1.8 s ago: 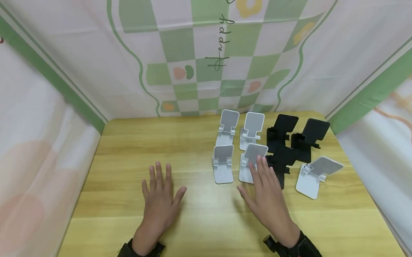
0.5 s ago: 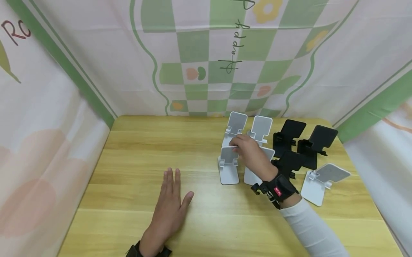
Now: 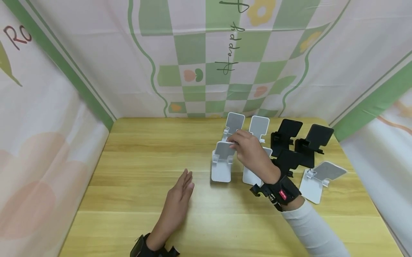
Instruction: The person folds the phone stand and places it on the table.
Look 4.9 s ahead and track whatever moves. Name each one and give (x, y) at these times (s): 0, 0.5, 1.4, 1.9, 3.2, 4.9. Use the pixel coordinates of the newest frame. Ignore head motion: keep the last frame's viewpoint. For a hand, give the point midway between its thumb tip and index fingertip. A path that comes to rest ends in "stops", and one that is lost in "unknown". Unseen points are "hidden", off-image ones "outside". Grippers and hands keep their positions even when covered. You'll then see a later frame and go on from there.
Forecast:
white folding phone stand: (222, 161) (222, 180) (216, 183) (216, 184) (214, 179) (202, 171)
left hand: (197, 176) (219, 190) (215, 191) (215, 190) (213, 190) (202, 180)
right hand: (235, 146) (234, 159) (224, 167) (219, 171) (219, 159) (209, 185)

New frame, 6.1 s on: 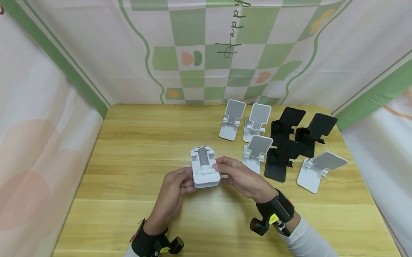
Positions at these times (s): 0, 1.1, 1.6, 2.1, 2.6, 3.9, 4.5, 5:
white folding phone stand: (205, 166) (203, 167) (201, 168) (169, 149) (155, 144) (153, 146) stops
left hand: (200, 171) (201, 172) (198, 171) (167, 153) (152, 146) (149, 147) (145, 139) (194, 159)
right hand: (219, 165) (218, 168) (215, 168) (221, 167) (225, 170) (227, 173) (249, 153) (266, 137)

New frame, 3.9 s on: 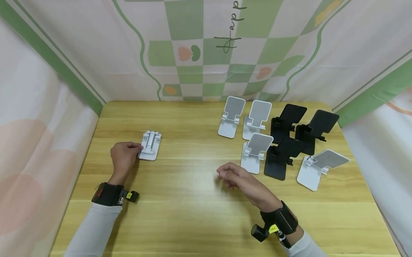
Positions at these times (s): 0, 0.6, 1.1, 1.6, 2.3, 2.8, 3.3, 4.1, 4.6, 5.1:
white folding phone stand: (255, 153) (255, 153) (254, 153) (254, 153) (238, 161) (229, 175) (225, 171) stops
left hand: (146, 146) (142, 138) (192, 158) (204, 172) (222, 173) (227, 183) (224, 180) (223, 179) (223, 181) (224, 182)
right hand: (226, 173) (249, 153) (266, 136) (267, 135) (256, 140) (241, 158) (236, 155) stops

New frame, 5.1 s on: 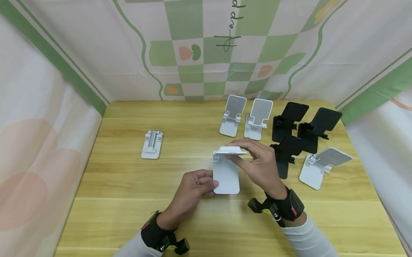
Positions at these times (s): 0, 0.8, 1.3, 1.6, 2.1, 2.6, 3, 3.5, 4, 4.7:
white folding phone stand: (227, 170) (220, 166) (216, 163) (212, 158) (211, 158) (215, 160) (217, 162) (218, 162) (217, 163) (213, 164)
left hand: (225, 181) (220, 175) (218, 172) (214, 168) (212, 168) (211, 168) (214, 170) (214, 166) (215, 168) (211, 169)
right hand: (234, 153) (231, 149) (225, 161) (220, 169) (216, 173) (238, 149) (234, 161) (234, 162) (233, 163) (228, 165)

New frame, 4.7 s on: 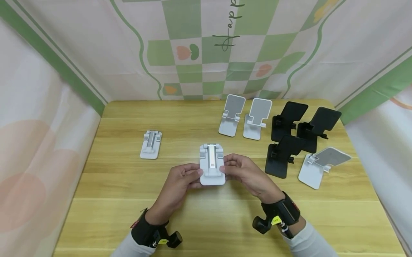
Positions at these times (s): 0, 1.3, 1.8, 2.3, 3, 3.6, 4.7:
white folding phone stand: (212, 164) (173, 147) stops
black folding phone stand: (281, 156) (281, 156) (281, 156) (281, 156) (281, 156) (281, 157) (239, 177)
left hand: (210, 170) (172, 150) (170, 148) (171, 148) (209, 163) (209, 167) (238, 181)
right hand: (227, 165) (240, 168) (241, 170) (246, 169) (300, 139) (304, 137) (259, 156)

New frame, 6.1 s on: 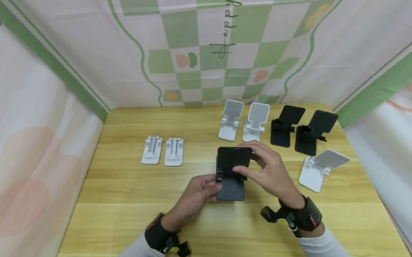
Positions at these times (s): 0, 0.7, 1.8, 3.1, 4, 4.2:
black folding phone stand: (232, 173) (232, 173) (228, 168) (216, 161) stops
left hand: (232, 182) (232, 183) (230, 178) (217, 167) stops
right hand: (242, 161) (244, 160) (242, 149) (220, 177) (237, 161) (234, 164)

